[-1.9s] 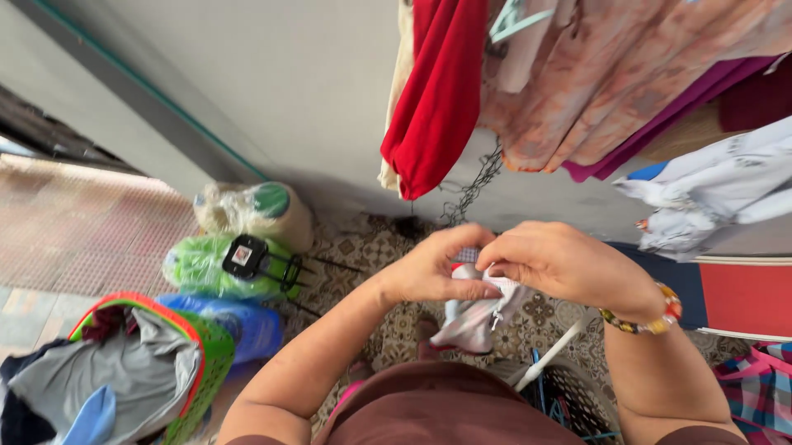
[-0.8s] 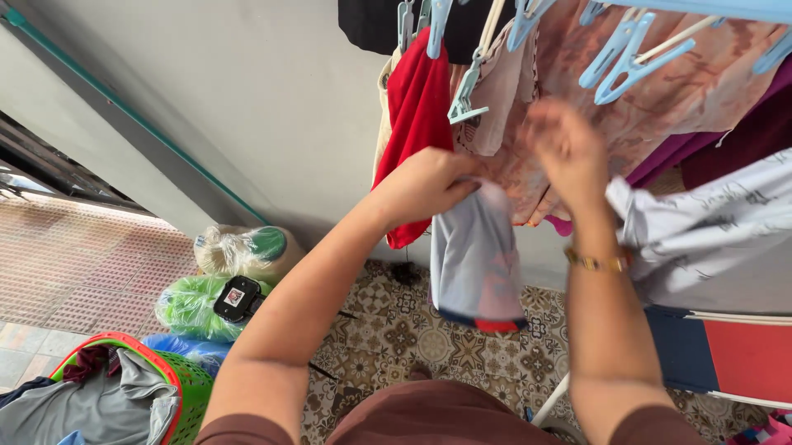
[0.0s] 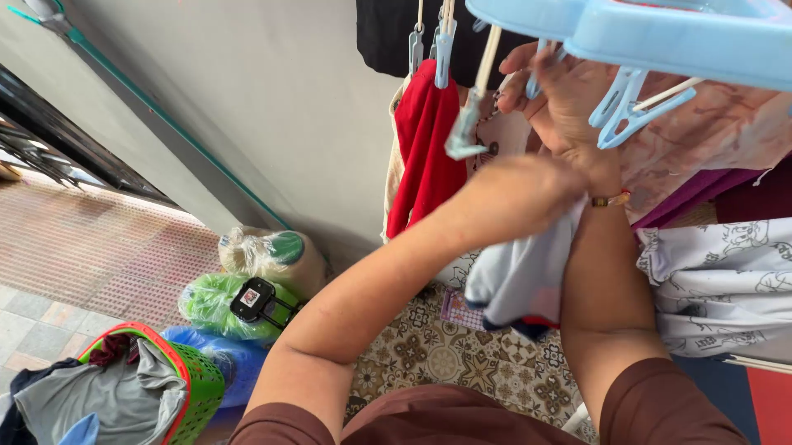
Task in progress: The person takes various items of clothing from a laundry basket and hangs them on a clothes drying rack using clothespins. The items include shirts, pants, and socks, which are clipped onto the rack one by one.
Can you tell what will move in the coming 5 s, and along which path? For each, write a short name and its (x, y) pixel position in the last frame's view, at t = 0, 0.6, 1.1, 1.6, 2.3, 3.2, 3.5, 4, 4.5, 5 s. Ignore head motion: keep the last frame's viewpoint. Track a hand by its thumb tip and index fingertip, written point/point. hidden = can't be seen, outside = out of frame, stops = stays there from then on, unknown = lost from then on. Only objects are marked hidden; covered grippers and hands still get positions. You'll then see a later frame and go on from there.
gray underwear with red and navy waistband: (526, 272) (449, 175) (476, 174) (494, 163) stops
plain gray garment: (101, 398) (101, 398) (101, 398) (101, 398) (101, 398) (101, 398) (88, 402) (91, 398) outside (232, 406)
small light blue sock: (79, 431) (79, 431) (79, 431) (79, 431) outside outside outside outside outside outside
light blue clothespin: (537, 72) (512, 69) (521, 67) hidden hidden hidden hidden hidden hidden hidden
left hand: (562, 206)/(566, 199) (485, 87)/(491, 77) (512, 62)/(516, 38) (376, 290)/(375, 274) outside outside/(70, 424) outside (93, 442)/(89, 444) outside outside
right hand: (549, 52)/(538, 44) (539, 49)/(536, 27) (540, 40)/(553, 20) (460, 257)/(456, 258) (401, 342)/(397, 332) (380, 402)/(379, 387) (378, 409)/(376, 394) (361, 426)/(360, 409) (321, 401)/(318, 386) (259, 361)/(239, 370)

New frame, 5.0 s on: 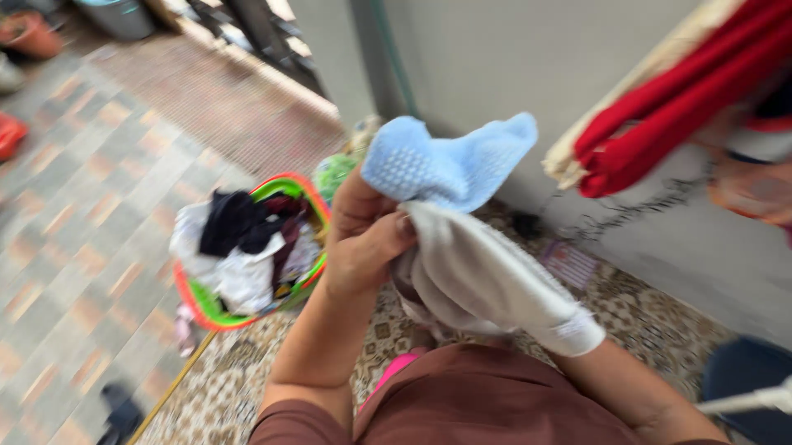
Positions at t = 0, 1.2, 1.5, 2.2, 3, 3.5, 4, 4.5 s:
plain gray garment: (483, 278) (757, 298) (758, 399) (759, 260) outside outside outside outside
small light blue sock: (448, 163) (531, 280) (580, 279) outside outside outside outside outside
left hand: (405, 222)/(409, 156) (531, 240)/(529, 274) (610, 250)/(625, 261) (747, 219)/(734, 201) (762, 200)/outside outside outside outside
right hand: (483, 249)/(457, 252) outside outside outside outside outside outside outside

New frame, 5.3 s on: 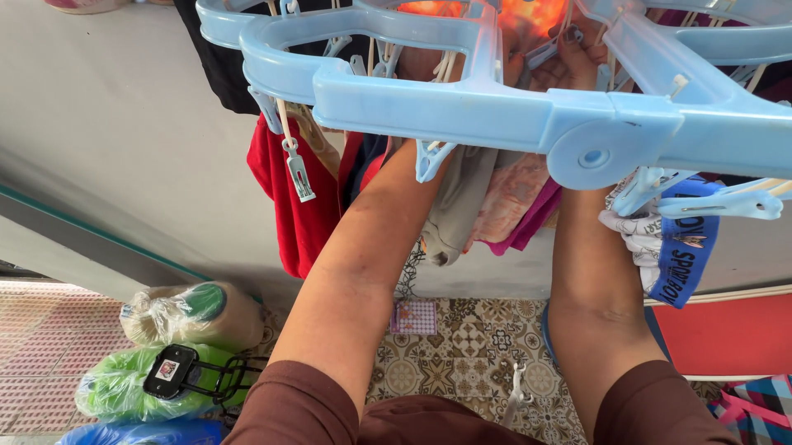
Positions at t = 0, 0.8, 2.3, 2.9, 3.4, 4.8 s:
plain gray garment: (460, 198) (453, 199) (467, 180) (492, 126) stops
small light blue sock: hidden hidden hidden (403, 212) (349, 258) (143, 314)
left hand: (488, 90)/(483, 82) (441, 102)/(440, 95) (452, 82)/(442, 71) (423, 183)/(413, 166) (342, 236)/(342, 213) (275, 233)/(267, 224)
right hand: (575, 36)/(567, 27) (494, 75)/(510, 47) (513, 30)/(506, 30) (430, 212)/(431, 180) (398, 221)/(398, 201) (278, 198)/(278, 147)

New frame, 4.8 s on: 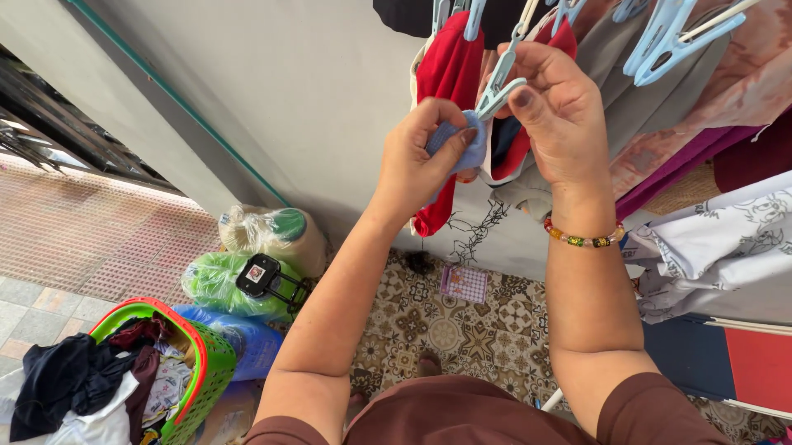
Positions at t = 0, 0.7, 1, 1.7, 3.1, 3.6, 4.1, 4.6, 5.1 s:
small light blue sock: (458, 146) (453, 137) (460, 113) hidden (455, 123) stops
dark navy garment: (68, 381) (68, 381) (68, 381) (68, 381) (215, 310) (258, 203) (258, 199) (328, 312) (299, 279)
pale green clothespin: (497, 89) (476, 93) (476, 71) stops
left hand: (469, 137)/(462, 129) (440, 119)/(443, 103) (374, 175)/(358, 145) (111, 371)/(89, 376) (98, 299)/(87, 289) (254, 322)/(249, 298) (256, 290)/(251, 280) (236, 277)/(260, 270) (288, 272)/(312, 252)
right hand: (517, 93)/(508, 53) (483, 80)/(487, 67) (437, 153)/(468, 108) (370, 255)/(366, 247) (229, 279)/(205, 274) (339, 300)/(329, 293) (330, 288)/(324, 277) (365, 336)/(355, 334) (358, 295)/(351, 272)

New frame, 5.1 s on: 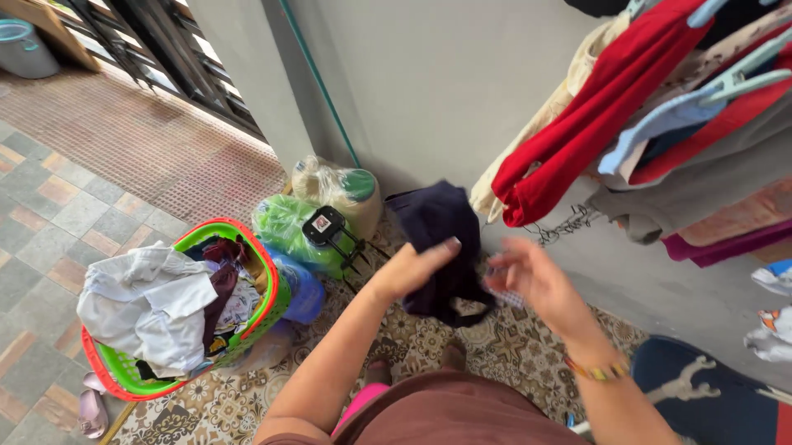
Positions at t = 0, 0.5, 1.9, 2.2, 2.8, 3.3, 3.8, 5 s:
dark navy garment: (439, 247) (412, 284) (430, 294) (476, 312) (491, 340) (518, 276) (543, 298) (737, 252)
left hand: (449, 238)/(457, 224) (408, 247)/(414, 246) (409, 251)/(399, 248) (454, 263)/(459, 262) (419, 310)/(428, 314) (443, 268)/(439, 258) (533, 244)/(522, 233) outside
right hand: (514, 278)/(499, 254) (424, 265)/(420, 246) (511, 341)/(510, 336) (524, 369)/(513, 372) (574, 369)/(592, 379) (619, 332)/(632, 338) (656, 303)/(663, 293) outside

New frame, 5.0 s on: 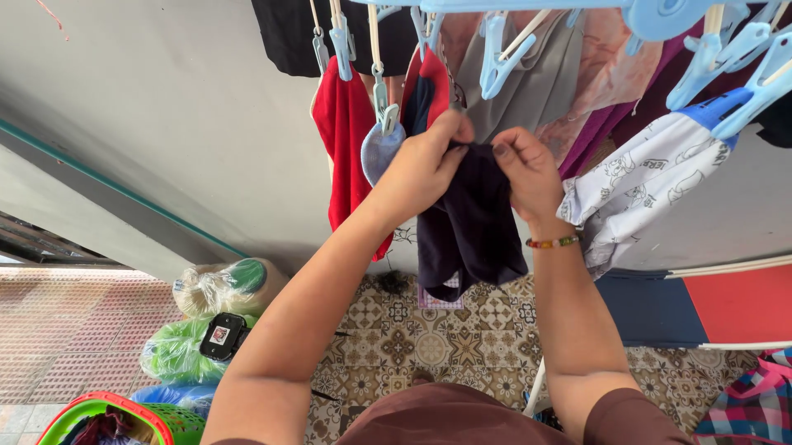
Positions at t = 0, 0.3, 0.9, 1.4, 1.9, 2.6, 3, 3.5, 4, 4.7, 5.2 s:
dark navy garment: (468, 222) (474, 187) (457, 183) (437, 183) (448, 191) (457, 170) (421, 171) (431, 178) (427, 259) (348, 210) (367, 197)
light blue clothespin: (490, 56) (490, 56) (514, 51) (491, 51) (493, 39) (468, 45) stops
light blue clothespin: (502, 67) (502, 67) (502, 67) (502, 67) (502, 67) (502, 67) (502, 67) (502, 67) (502, 67) (485, 50) (506, 45)
left hand: (460, 151)/(461, 138) (509, 105)/(510, 97) (491, 65)/(496, 36) (464, 63)/(469, 27) (476, 36)/(489, 3) (405, 171)/(413, 165) (391, 184)/(408, 169) (377, 242)/(359, 234) (414, 243)/(401, 219) (257, 246)/(242, 244) (275, 232)/(273, 219)
right hand: (504, 146)/(499, 148) (519, 89)/(514, 90) (561, 40)/(542, 7) (515, 27)/(507, 14) (501, 27)/(507, 15) (485, 220)/(483, 200) (409, 283)/(420, 218) (428, 282)/(438, 275) (437, 209)/(449, 196) (501, 49)/(468, 23) (516, 64)/(499, 15)

